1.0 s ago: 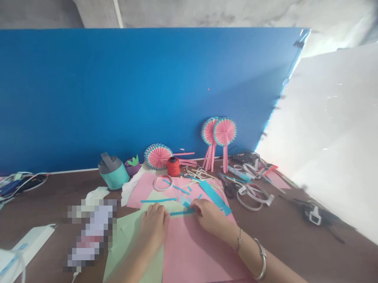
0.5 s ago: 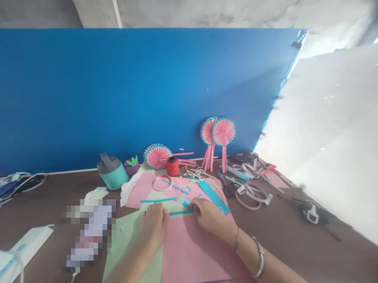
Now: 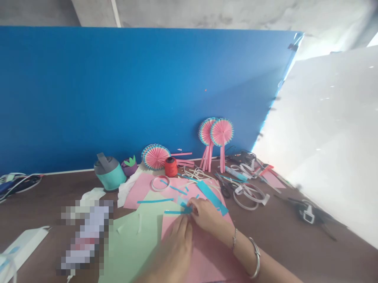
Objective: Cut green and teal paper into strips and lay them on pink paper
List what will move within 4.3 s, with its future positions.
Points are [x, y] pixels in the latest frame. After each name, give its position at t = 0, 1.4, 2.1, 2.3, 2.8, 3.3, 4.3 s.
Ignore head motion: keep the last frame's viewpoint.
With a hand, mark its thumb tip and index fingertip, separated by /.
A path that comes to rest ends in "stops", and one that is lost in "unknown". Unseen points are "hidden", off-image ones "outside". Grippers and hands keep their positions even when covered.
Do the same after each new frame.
left hand: [184, 236]/[191, 221] [194, 239]/[191, 217] [187, 240]/[191, 220] [184, 239]/[189, 222] [186, 240]/[202, 231] [192, 240]/[201, 227] [182, 242]/[198, 230]
right hand: [198, 215]/[188, 208] [201, 212]/[195, 209] [199, 209]/[202, 200] [212, 192]/[212, 192] [215, 187]/[211, 187] [206, 176]/[202, 172] [203, 174]/[200, 177]

